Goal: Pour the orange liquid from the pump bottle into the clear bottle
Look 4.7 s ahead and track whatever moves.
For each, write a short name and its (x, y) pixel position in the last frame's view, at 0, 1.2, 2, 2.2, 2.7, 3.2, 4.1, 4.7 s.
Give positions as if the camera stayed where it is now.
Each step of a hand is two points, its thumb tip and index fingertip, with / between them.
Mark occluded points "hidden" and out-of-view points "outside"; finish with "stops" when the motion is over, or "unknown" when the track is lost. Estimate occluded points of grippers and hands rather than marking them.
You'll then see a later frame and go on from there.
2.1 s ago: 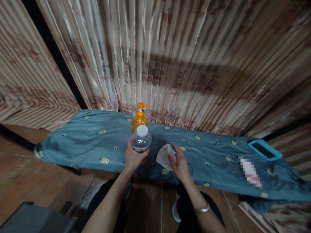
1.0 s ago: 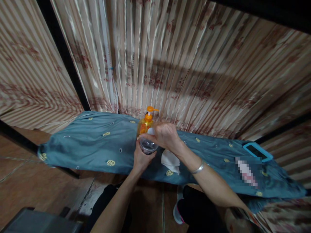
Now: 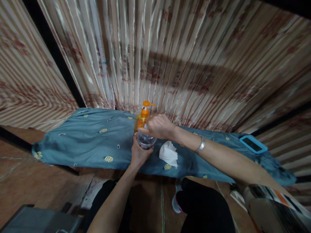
white bottle cap: (147, 127) (149, 128) (148, 128) (148, 128) (148, 129) (148, 128) (200, 149) (202, 149)
right hand: (138, 127)/(150, 126) (147, 135)/(148, 126) (146, 135)/(145, 125) (147, 131)/(149, 127) (149, 133)/(145, 125) (148, 133)/(144, 124) (197, 147)/(199, 147) (192, 141)/(194, 135)

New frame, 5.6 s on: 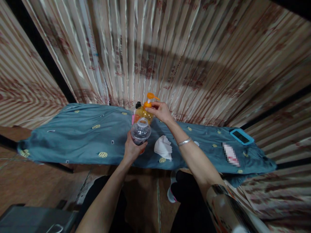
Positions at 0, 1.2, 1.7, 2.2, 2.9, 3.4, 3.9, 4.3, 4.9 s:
orange translucent bottle: (144, 115) (175, 132) (177, 132) (175, 133) (178, 135) stops
orange pump head with tube: (149, 100) (187, 116) (189, 115) (187, 115) (195, 121) (196, 122) (195, 120) stops
left hand: (146, 142)/(134, 130) (176, 144)/(166, 129) (178, 146)/(169, 135) stops
right hand: (144, 108)/(145, 107) (180, 125)/(180, 120) (182, 124)/(178, 120) (181, 126)/(180, 118) (184, 131)/(187, 122) (188, 133)/(189, 123) (191, 130)/(189, 122) (187, 130)/(187, 123) (188, 129)/(187, 120)

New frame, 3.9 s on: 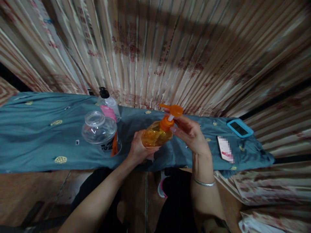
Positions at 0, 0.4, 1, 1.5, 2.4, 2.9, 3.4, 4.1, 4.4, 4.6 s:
orange translucent bottle: (156, 135) (156, 134) (157, 135) (157, 134) (158, 134) (156, 133) (155, 131) (148, 131) (149, 141) (146, 142)
orange pump head with tube: (172, 117) (169, 116) (172, 116) (197, 107) (224, 104) hidden (243, 132) (196, 144) stops
left hand: (157, 149)/(149, 133) (158, 148)/(148, 133) (158, 148)/(149, 133) (158, 148)/(149, 133) (158, 149)/(150, 133) (157, 147)/(149, 133) (157, 146)/(148, 132) (152, 147)/(139, 127) (152, 161)/(140, 137) (148, 161)/(137, 138)
right hand: (168, 130)/(166, 118) (164, 130)/(165, 120) (164, 129)/(165, 116) (181, 118)/(183, 106) (203, 115)/(209, 101) unknown

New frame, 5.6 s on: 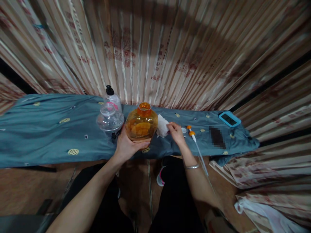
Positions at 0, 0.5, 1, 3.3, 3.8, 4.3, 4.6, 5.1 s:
clear plastic bottle with silver label: (111, 123) (111, 123) (111, 123) (114, 125) (108, 129) (159, 166) (171, 171) (171, 172)
white tissue: (162, 126) (160, 132) (161, 133) (151, 143) stops
right hand: (166, 122)/(168, 128) (161, 128)/(161, 128) (146, 141)/(145, 139) (104, 139)/(120, 124) (94, 149)/(112, 128) (142, 181)/(145, 175) (156, 182)/(162, 170) (156, 180)/(162, 169)

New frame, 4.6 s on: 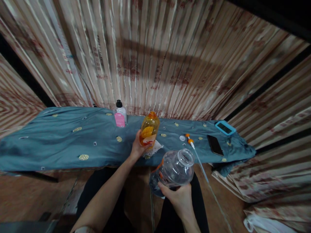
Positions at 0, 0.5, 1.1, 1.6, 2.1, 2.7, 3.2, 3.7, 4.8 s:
clear plastic bottle with silver label: (172, 172) (171, 172) (164, 187) (169, 186) (187, 175) (189, 162) (176, 159) (182, 160) (181, 158)
orange translucent bottle: (149, 130) (150, 131) (150, 131) (150, 131) (150, 131) (149, 131) (152, 134) (157, 136) (157, 134)
left hand: (152, 144)/(142, 130) (147, 141)/(134, 127) (176, 216)/(161, 162) (191, 219)/(163, 151) (153, 153)/(142, 131) (154, 138)/(138, 120) (155, 142)/(149, 130) (158, 144)/(153, 132) (158, 142)/(153, 130)
right hand: (159, 182)/(164, 173) (159, 180)/(164, 172) (152, 220)/(154, 186) (191, 206)/(171, 198) (199, 202)/(175, 179) (198, 180)/(178, 163) (188, 173)/(176, 164) (195, 175)/(183, 165) (196, 173)/(184, 166)

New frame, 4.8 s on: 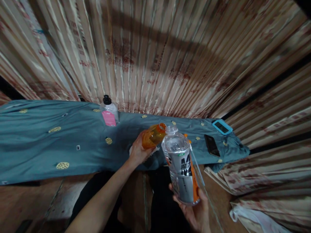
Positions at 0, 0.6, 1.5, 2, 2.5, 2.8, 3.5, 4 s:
clear plastic bottle with silver label: (180, 167) (184, 169) (184, 171) (184, 172) (185, 173) stops
right hand: (197, 187)/(183, 176) (208, 198)/(191, 183) (206, 209)/(190, 185) unknown

